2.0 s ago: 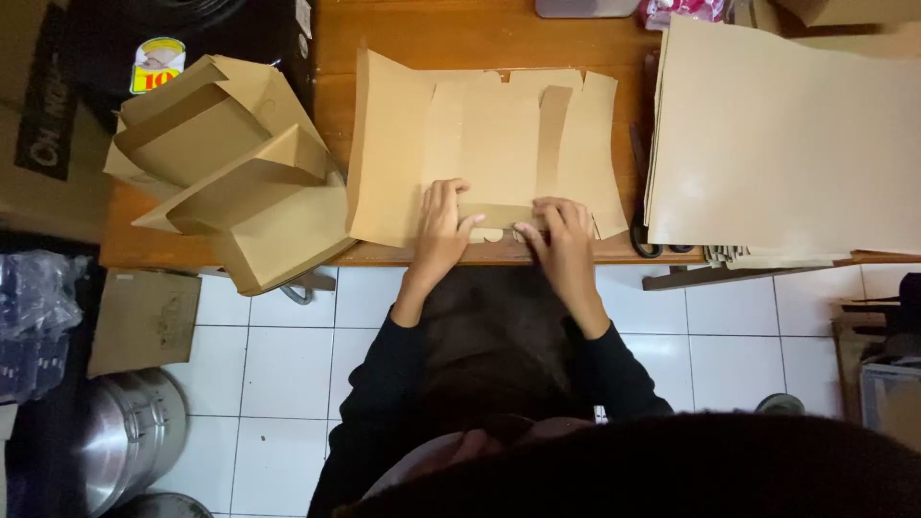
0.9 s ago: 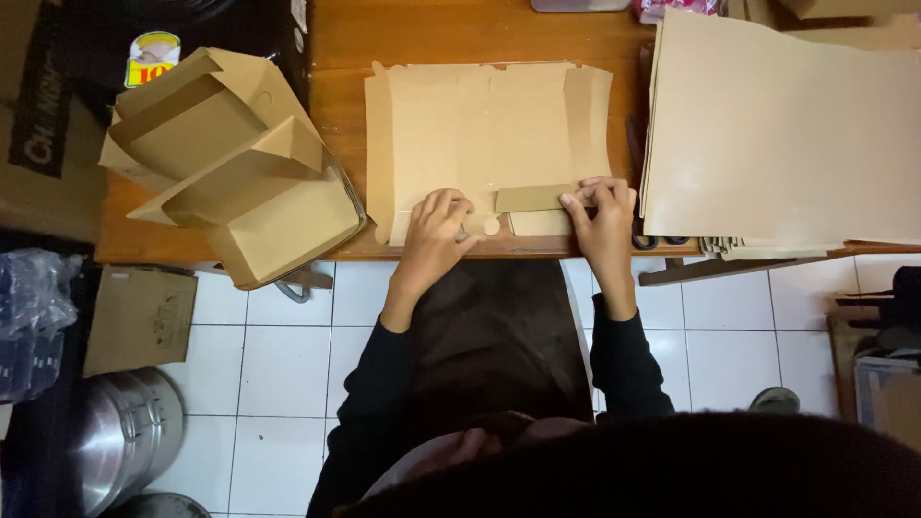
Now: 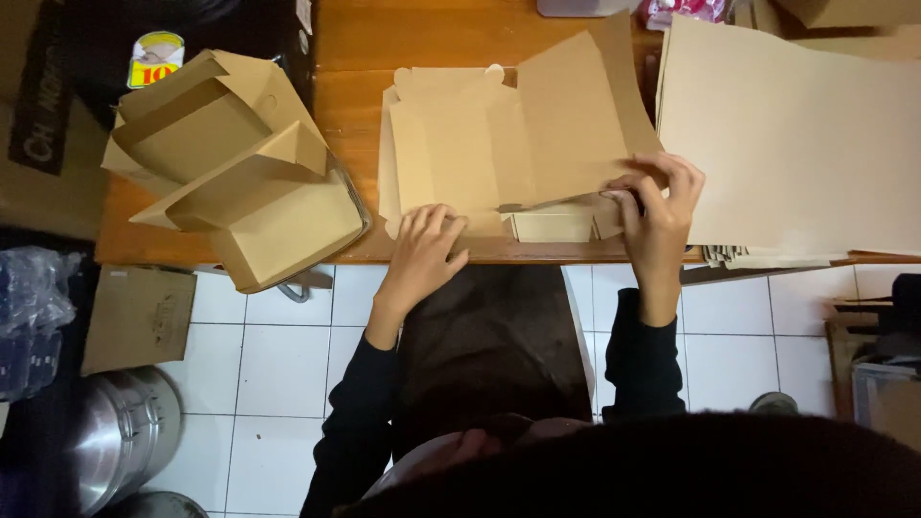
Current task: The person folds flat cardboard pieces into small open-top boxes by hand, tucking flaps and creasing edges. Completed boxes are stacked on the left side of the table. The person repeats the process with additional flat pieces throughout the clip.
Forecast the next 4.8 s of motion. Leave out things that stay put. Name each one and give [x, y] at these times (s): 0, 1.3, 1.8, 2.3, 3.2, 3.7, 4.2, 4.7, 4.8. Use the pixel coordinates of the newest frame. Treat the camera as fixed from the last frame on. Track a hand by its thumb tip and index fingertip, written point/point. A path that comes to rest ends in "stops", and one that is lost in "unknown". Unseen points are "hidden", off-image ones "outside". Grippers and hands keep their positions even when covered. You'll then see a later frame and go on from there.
brown die-cut cardboard box blank: [511, 141] [501, 131] [499, 131] [502, 135] [502, 139] [487, 136] [491, 212] [475, 151] [476, 150]
left hand: [467, 255]/[462, 233] [445, 203]/[436, 177] [448, 217]/[438, 192] [450, 265]/[437, 223] [405, 205]/[402, 187] [458, 231]/[454, 236] [422, 216]/[415, 219] [514, 215]/[513, 225] [513, 217]/[511, 225]
right hand: [603, 186]/[616, 189] [454, 250]/[460, 204] [447, 260]/[459, 205] [447, 250]/[459, 203] [438, 241]/[443, 204] [461, 232]/[457, 199] [591, 239]/[654, 233] [583, 229]/[577, 216] [570, 238]/[552, 227]

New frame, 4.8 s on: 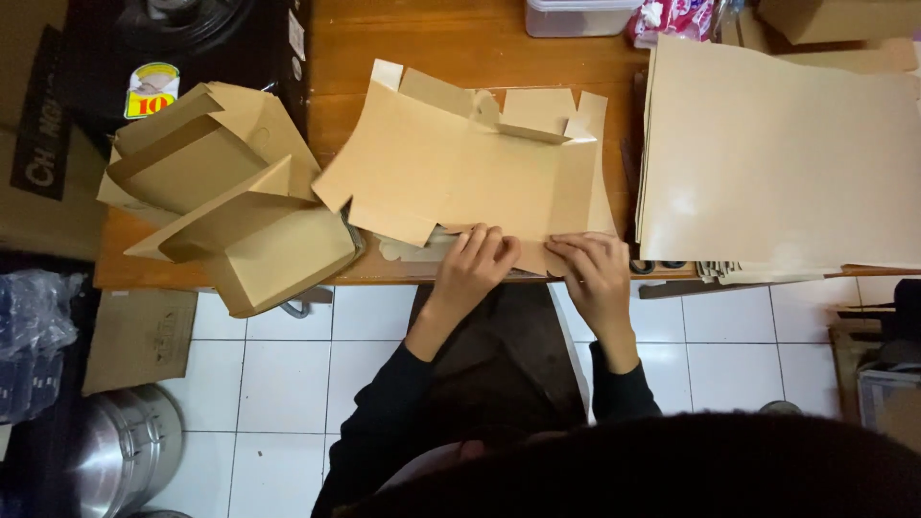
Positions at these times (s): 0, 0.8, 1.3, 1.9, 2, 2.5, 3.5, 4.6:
brown die-cut cardboard box blank: [468, 170] [481, 169] [484, 170] [497, 167] [496, 164] [499, 165] [502, 171] [494, 164]
left hand: [505, 236]/[504, 244] [513, 221]/[509, 203] [514, 220]/[500, 192] [513, 234]/[508, 192] [518, 274]/[509, 214] [516, 257]/[502, 235] [462, 284]/[458, 237] [422, 228]/[428, 213]
right hand: [564, 255]/[545, 245] [561, 224]/[585, 214] [559, 231]/[576, 214] [543, 227]/[550, 202] [545, 225]/[552, 200] [552, 222]/[553, 207] [566, 223]/[558, 216] [451, 264]/[459, 225]

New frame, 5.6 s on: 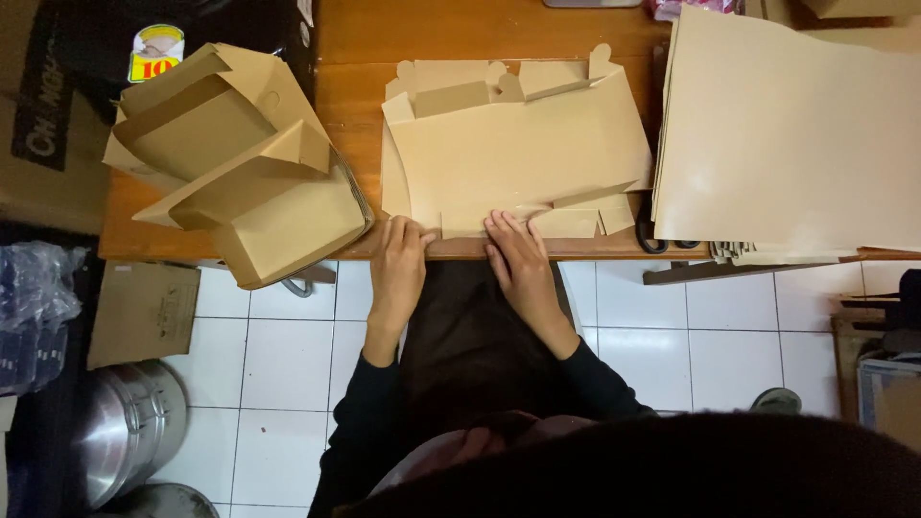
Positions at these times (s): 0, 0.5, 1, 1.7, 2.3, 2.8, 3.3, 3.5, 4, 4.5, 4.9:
brown die-cut cardboard box blank: [514, 147] [515, 147] [499, 147] [497, 135] [491, 124] [495, 119] [494, 116] [495, 115] [490, 109] stops
left hand: [434, 237]/[423, 240] [429, 249]/[422, 238] [439, 247]/[437, 253] [481, 222]/[470, 224] [473, 206]/[463, 215] [483, 203]/[470, 212] [480, 210]/[484, 212] [475, 208]/[477, 209] [470, 214]/[478, 216] [475, 218]/[489, 216] [472, 209]/[484, 203]
right hand: [486, 248]/[483, 221] [489, 250]/[485, 224] [476, 242]/[478, 241] [486, 249]/[489, 257] [489, 239]/[489, 238] [492, 222]/[490, 224] [486, 214]/[490, 223] [485, 215]/[490, 225] [484, 216]/[486, 215] stops

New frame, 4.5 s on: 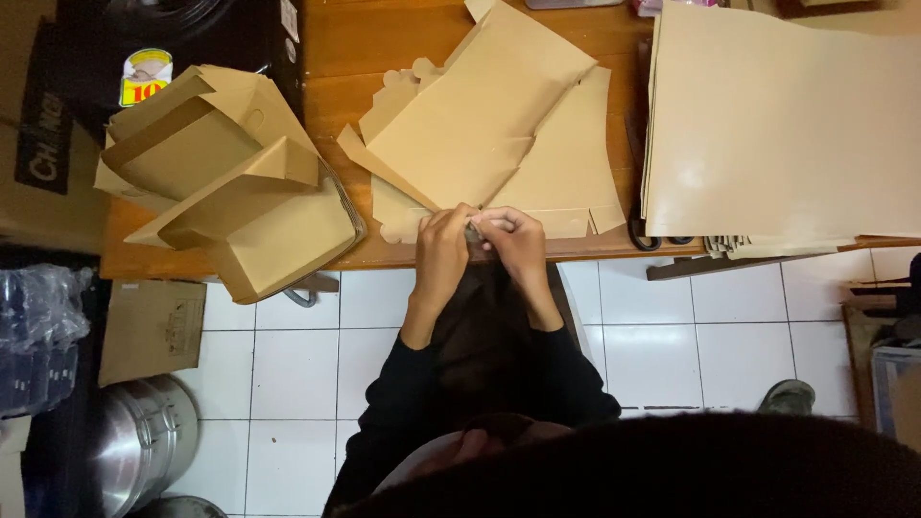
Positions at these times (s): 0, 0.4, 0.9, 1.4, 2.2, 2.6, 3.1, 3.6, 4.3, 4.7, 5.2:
brown die-cut cardboard box blank: [475, 118] [469, 117] [471, 117] [470, 117] [477, 116] [475, 118] [476, 122] [513, 161] [485, 155] [479, 152] [471, 150]
left hand: [464, 223]/[478, 221] [460, 214]/[472, 208] [459, 217]/[470, 208] [471, 222]/[463, 221] [453, 226]/[460, 223] [485, 219]/[465, 220] [504, 209]/[495, 213] [487, 318]/[493, 278] [582, 215]/[576, 217] [587, 178]/[584, 182] [584, 170]/[585, 158]
right hand: [475, 222]/[477, 213] [471, 223]/[471, 217] [470, 221]/[470, 213] [475, 214]/[480, 215] [473, 204]/[485, 212] [483, 210]/[481, 193] [514, 216]/[512, 203] [613, 194]/[608, 176] [539, 249]/[587, 202] [560, 217]/[570, 209] [579, 179]/[586, 187]

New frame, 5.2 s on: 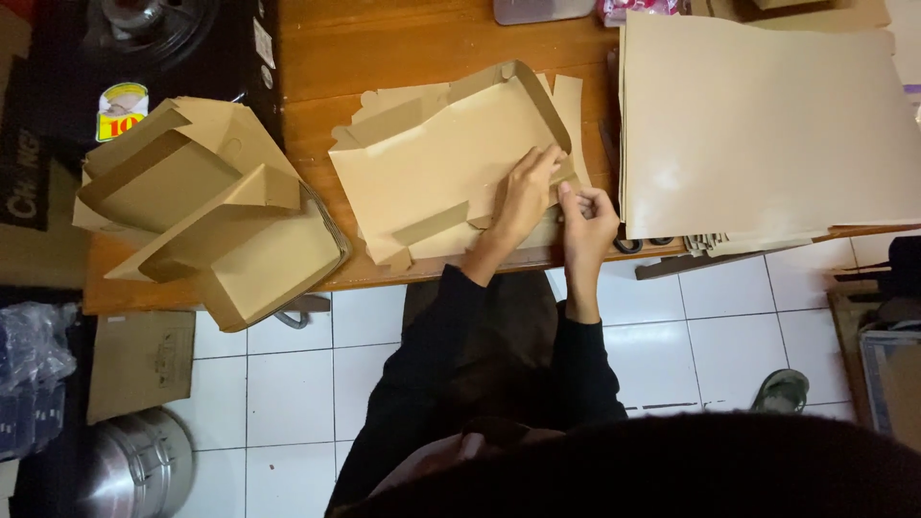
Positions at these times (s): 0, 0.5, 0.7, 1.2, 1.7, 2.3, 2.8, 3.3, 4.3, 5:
brown die-cut cardboard box blank: [455, 161] [448, 167] [447, 165] [446, 168] [444, 169] [440, 171] [441, 173] [442, 174] [468, 170] [464, 172]
left hand: [566, 175]/[567, 164] [550, 172]/[557, 169] [548, 173]/[559, 167] [548, 174]/[558, 166] [547, 180]/[556, 173] [546, 187]/[554, 180] [545, 185]/[563, 170] [549, 194]/[566, 181] [541, 228]/[547, 219] [553, 234]/[548, 206]
right hand: [562, 184]/[569, 192] [560, 174]/[559, 185] [558, 171]/[556, 182] [555, 176]/[553, 187] [553, 182]/[553, 187] [552, 186]/[556, 181] [556, 189]/[557, 184] [555, 191]/[557, 184] [561, 216]/[563, 219] [563, 235]/[587, 204]

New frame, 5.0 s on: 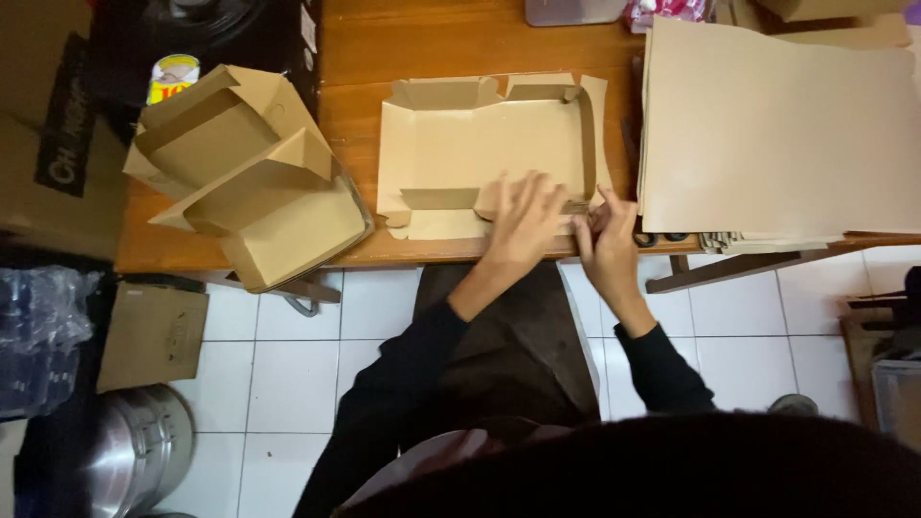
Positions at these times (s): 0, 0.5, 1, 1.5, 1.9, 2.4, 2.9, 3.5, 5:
brown die-cut cardboard box blank: [486, 151] [480, 149] [502, 142] [492, 104] [439, 140] [456, 126] [452, 117] [454, 123] [426, 134]
left hand: [568, 217]/[565, 189] [461, 223]/[464, 179] [479, 197]/[488, 200] [483, 193]/[479, 184] [492, 204]/[485, 188] [490, 195]/[483, 179] [492, 190]/[479, 165] [488, 187]/[477, 162] [455, 187]/[455, 170]
right hand: [578, 217]/[604, 185] [538, 234]/[535, 236] [538, 196]/[527, 192] [521, 185]/[527, 165] [507, 189]/[539, 142] [506, 179]/[556, 159] [516, 176]/[535, 158] [504, 172]/[534, 163] [483, 218]/[504, 204]

